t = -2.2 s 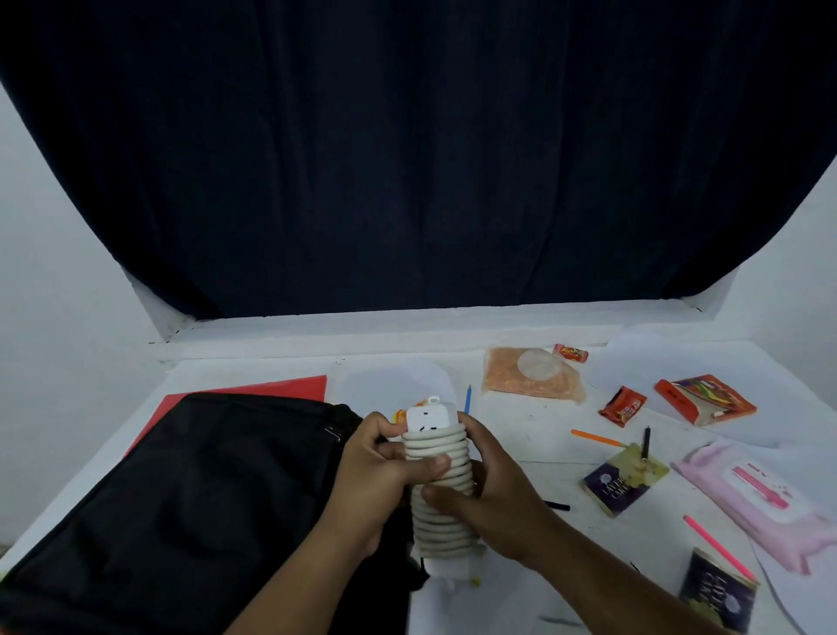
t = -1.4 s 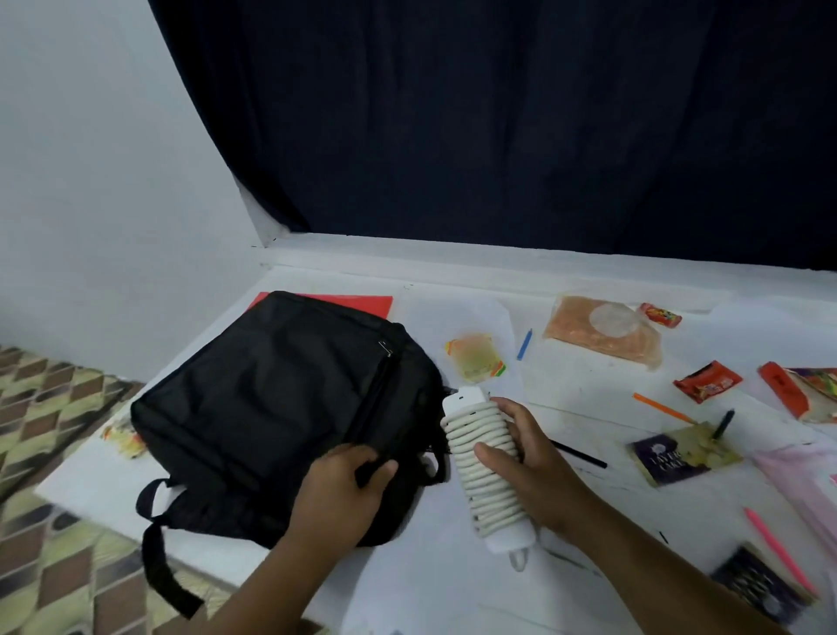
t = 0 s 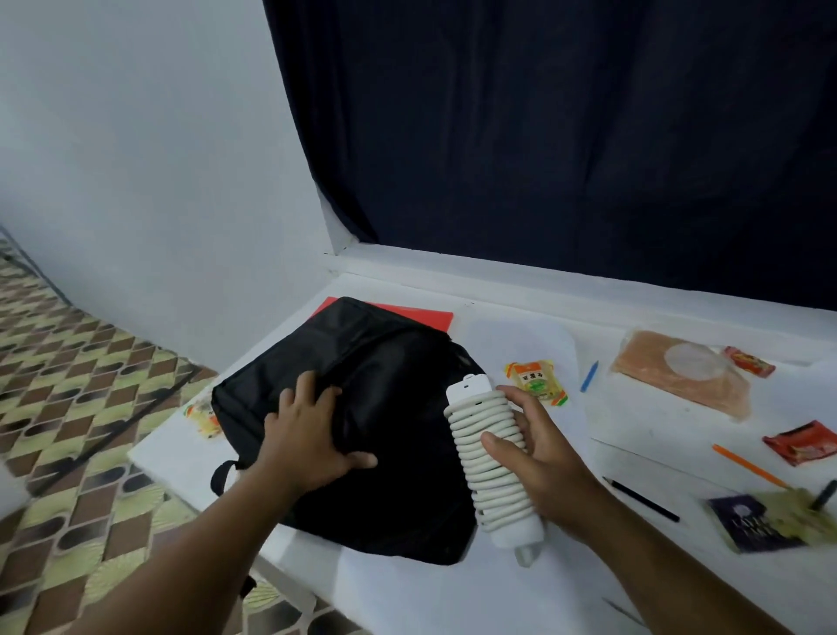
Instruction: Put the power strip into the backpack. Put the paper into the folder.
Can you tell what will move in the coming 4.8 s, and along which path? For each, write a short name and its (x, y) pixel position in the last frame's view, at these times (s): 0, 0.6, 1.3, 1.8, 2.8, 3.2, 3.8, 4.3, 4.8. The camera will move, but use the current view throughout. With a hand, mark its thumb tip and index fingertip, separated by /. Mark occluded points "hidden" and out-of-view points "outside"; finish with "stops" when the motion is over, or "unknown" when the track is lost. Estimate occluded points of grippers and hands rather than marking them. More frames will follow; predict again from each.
white power strip with wrapped cord: (494, 462) (449, 442) (327, 458) (301, 479) (296, 454) (294, 484) hidden hidden hidden
black backpack: (353, 426) (349, 432) (380, 423) (382, 430) (376, 434) (367, 432) (344, 424) (441, 421) (441, 421)
left hand: (375, 452)/(339, 399) (339, 414)/(327, 364) (281, 377)/(280, 341) (275, 378)/(281, 375) (274, 369)/(285, 376) (316, 421)/(302, 399) (381, 423)/(369, 376) (488, 468)/(488, 474) (785, 626)/(791, 623)
right hand: (485, 439)/(489, 393) (440, 421)/(443, 381) (293, 434)/(314, 424) (279, 475)/(295, 441) (290, 480)/(291, 470) (320, 474)/(313, 457) (464, 475)/(472, 443) (538, 514)/(548, 494) outside

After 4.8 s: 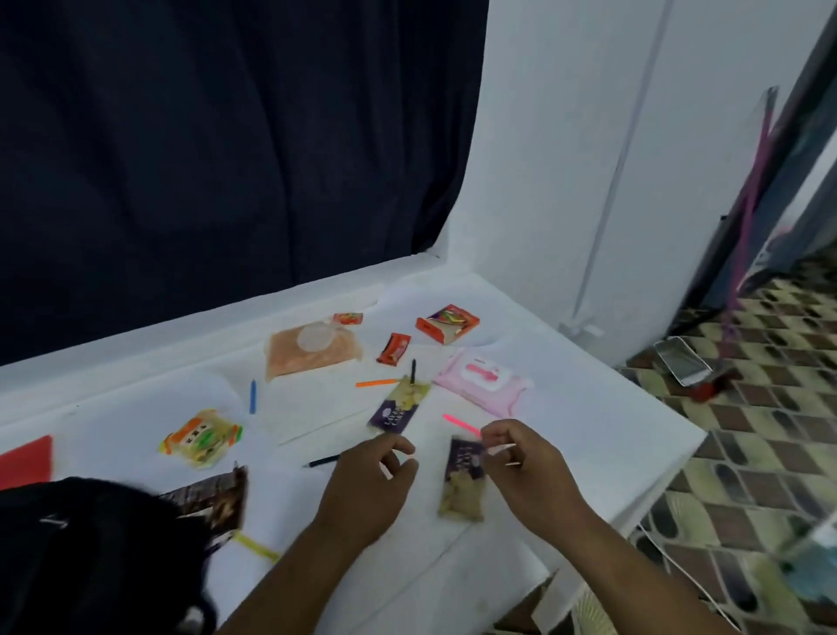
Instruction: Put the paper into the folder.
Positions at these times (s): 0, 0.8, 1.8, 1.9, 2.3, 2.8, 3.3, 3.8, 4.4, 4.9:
pink wet wipes pack: (483, 381) (461, 384) (405, 386) stops
white paper sheet: (543, 399) (538, 401) (509, 350) (506, 353) (401, 356) (387, 364) (399, 371) (422, 371) (438, 380) (452, 398)
white paper sheet: (425, 308) (425, 308) (425, 308) (425, 308) (425, 308) (425, 308) (453, 329) (475, 333) (487, 259) (476, 339)
orange colored pencil box: (447, 323) (447, 323) (447, 323) (447, 323) (447, 323) (447, 346) (468, 361) stops
left hand: (419, 459)/(419, 455) (478, 418)/(468, 392) (465, 329)/(452, 321) (454, 337)/(453, 329) (370, 358)/(374, 356) (366, 367)/(366, 367) (377, 370)/(374, 366) (394, 371)/(400, 370) (402, 380)/(402, 372) (402, 391)/(396, 379)
right hand: (487, 462)/(480, 443) (544, 400)/(570, 367) (557, 314)/(546, 300) (549, 316)/(542, 302) (489, 323)/(483, 312) (456, 314)/(446, 306) (460, 323)/(472, 294) (491, 332)/(499, 312) (515, 250)/(523, 251) (525, 300)/(520, 302)

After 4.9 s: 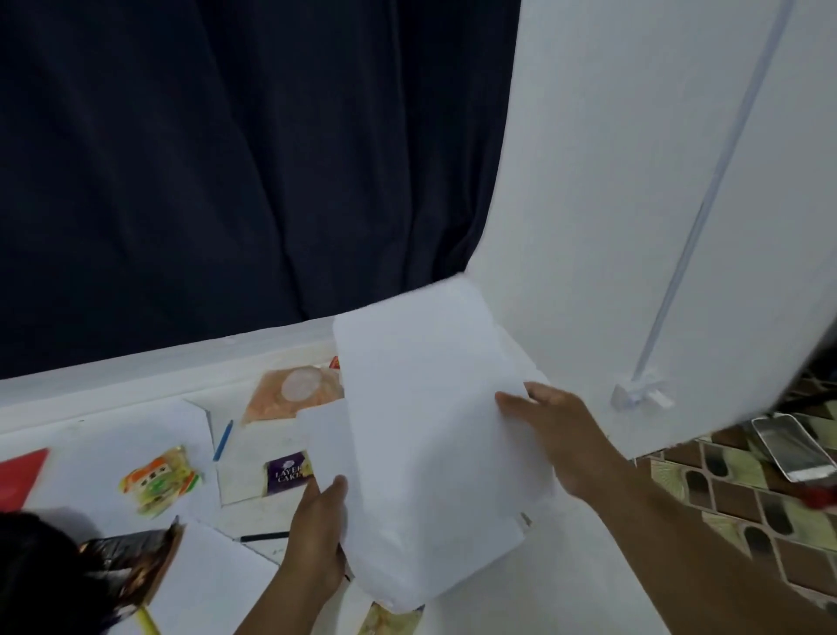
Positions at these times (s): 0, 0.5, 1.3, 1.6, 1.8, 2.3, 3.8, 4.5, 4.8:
white paper sheet: (412, 491) (416, 535) (495, 393) (508, 428) (499, 413) (485, 454) (376, 525) (337, 568) (330, 572)
white paper sheet: (438, 432) (417, 540) hidden hidden hidden hidden hidden hidden hidden
white paper sheet: (209, 583) (209, 583) (209, 583) (209, 583) (209, 583) (209, 583) (179, 539) (303, 594) (323, 590)
left hand: (343, 479)/(345, 461) (357, 501)/(354, 467) (426, 425)/(425, 396) (475, 491)/(463, 465) (469, 477)/(446, 451) (439, 538)/(422, 495) (140, 615)/outside (270, 541)/(331, 548) (251, 557)/(235, 546)
right hand: (496, 399)/(493, 398) (467, 503)/(480, 476) (555, 383)/(552, 364) (566, 460)/(559, 430) (569, 443)/(565, 414) (545, 471)/(541, 450) (410, 568)/(419, 532) (335, 571)/(350, 540) (365, 576)/(355, 546)

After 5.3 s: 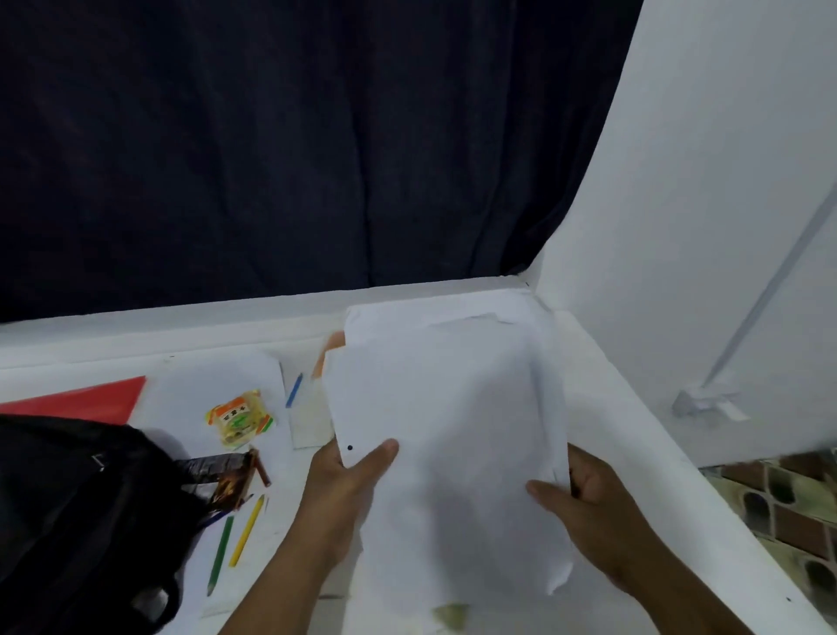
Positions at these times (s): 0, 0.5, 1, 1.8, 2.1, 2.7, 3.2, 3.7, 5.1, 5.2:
white paper sheet: (455, 445) (586, 384) (640, 408) (572, 405) (491, 394) (359, 388) (344, 387) (349, 389) (515, 460) (532, 464)
white paper sheet: (216, 406) (216, 406) (216, 406) (216, 406) (216, 406) (216, 406) (220, 399) (227, 377) (496, 468) (524, 465)
left hand: (402, 457)/(389, 427) (544, 391)/(515, 353) (581, 410)/(564, 389) (535, 458)/(534, 430) (451, 453)/(438, 418) (214, 422)/(214, 416) (206, 410)/(159, 410) (201, 387)/(178, 366) (475, 437)/(423, 397) (495, 437)/(461, 402)
right hand: (529, 484)/(517, 451) (655, 429)/(672, 395) (692, 423)/(713, 402) (642, 434)/(618, 429) (553, 422)/(538, 407) (394, 409)/(392, 395) (371, 408)/(372, 392) (372, 409)/(386, 390) (578, 430)/(549, 437) (590, 452)/(575, 449)

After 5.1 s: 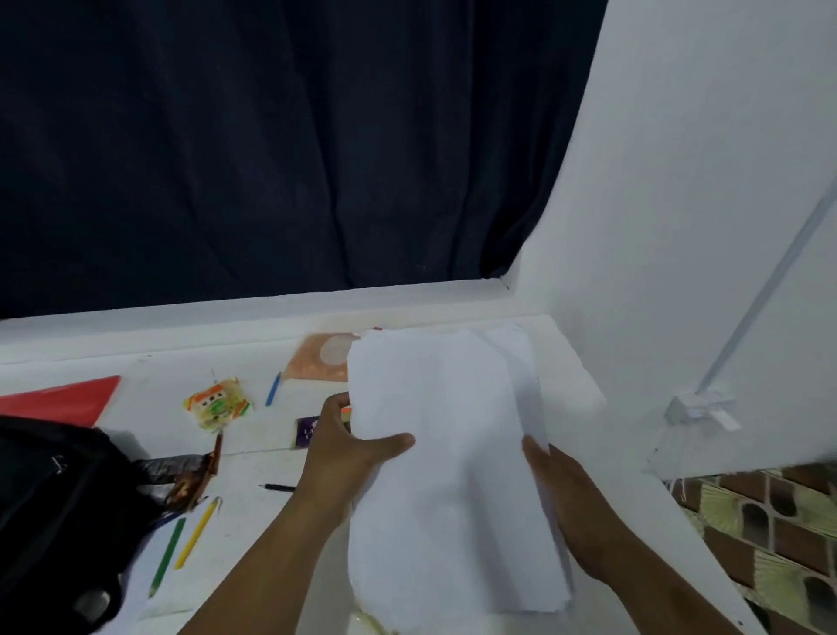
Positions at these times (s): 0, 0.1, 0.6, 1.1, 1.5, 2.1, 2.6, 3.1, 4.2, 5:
black backpack: (63, 524) (63, 524) (63, 524) (63, 524) (63, 524) (63, 524) (63, 524) outside outside outside
white paper sheet: (455, 471) (470, 475) (549, 444) (548, 463) (548, 457) (498, 468) (311, 508) (294, 529) (285, 547) (285, 547)
white paper sheet: (438, 478) (465, 475) hidden hidden hidden hidden hidden hidden hidden hidden
white paper sheet: outside outside outside outside outside outside outside outside outside (4, 627)
left hand: (416, 446)/(370, 404) (435, 447)/(405, 409) (500, 454)/(461, 411) (500, 490)/(477, 462) (507, 505)/(480, 474) (455, 505)/(440, 482) (201, 575)/(188, 549) (99, 622)/(73, 551) outside outside
right hand: (519, 442)/(493, 448) (531, 464)/(518, 461) (617, 479)/(629, 458) (631, 498)/(641, 480) (626, 512)/(632, 488) (585, 502)/(578, 482) (378, 507)/(376, 466) (332, 525)/(346, 476) outside/(97, 594) (67, 535)/(92, 488)

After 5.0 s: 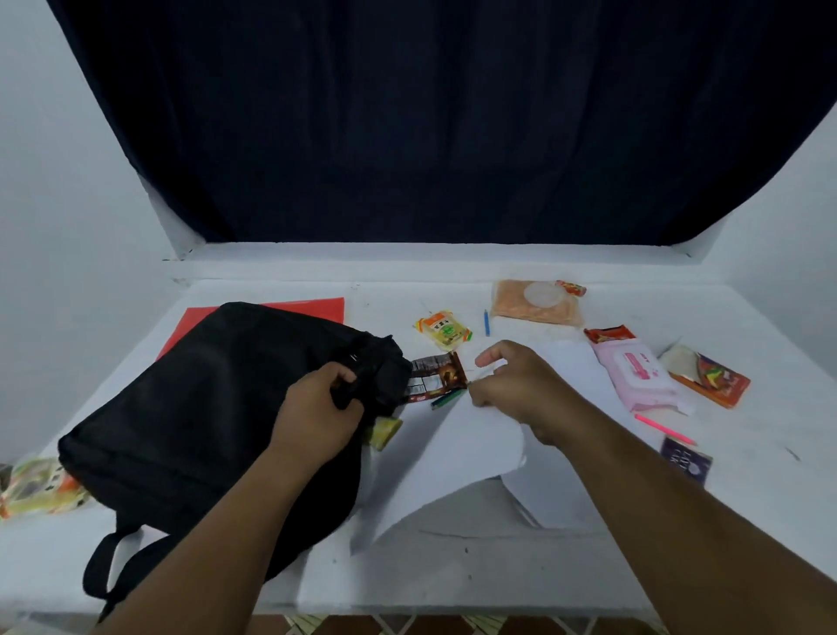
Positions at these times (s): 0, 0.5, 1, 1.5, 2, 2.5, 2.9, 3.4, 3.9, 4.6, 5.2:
black backpack: (222, 439) (260, 432) (310, 418) stops
white paper sheet: (582, 439) (582, 439) (582, 439) (577, 429) (567, 434) (588, 367) (610, 258) (618, 302) (615, 309) (600, 325) (586, 441)
white paper sheet: (445, 452) (568, 413) (606, 414) (566, 435) hidden hidden hidden hidden hidden hidden hidden
left hand: (354, 406)/(356, 387) (458, 382)/(452, 386) (515, 412)/(507, 401) (496, 398)/(483, 415) (507, 419)/(479, 410) (525, 375)/(492, 355) (535, 311)/(522, 275) (544, 330)/(525, 317) (526, 346)/(511, 327) (527, 360)/(518, 344) (509, 451)/(507, 434)
right hand: (475, 394)/(474, 364) (614, 384)/(600, 358) (652, 382)/(642, 361) (603, 402)/(611, 367) (595, 408)/(603, 408) (629, 353)/(621, 344) (641, 304)/(662, 279) (654, 313)/(682, 282) (655, 330)/(683, 299) (642, 354)/(647, 329) (624, 427)/(624, 401)

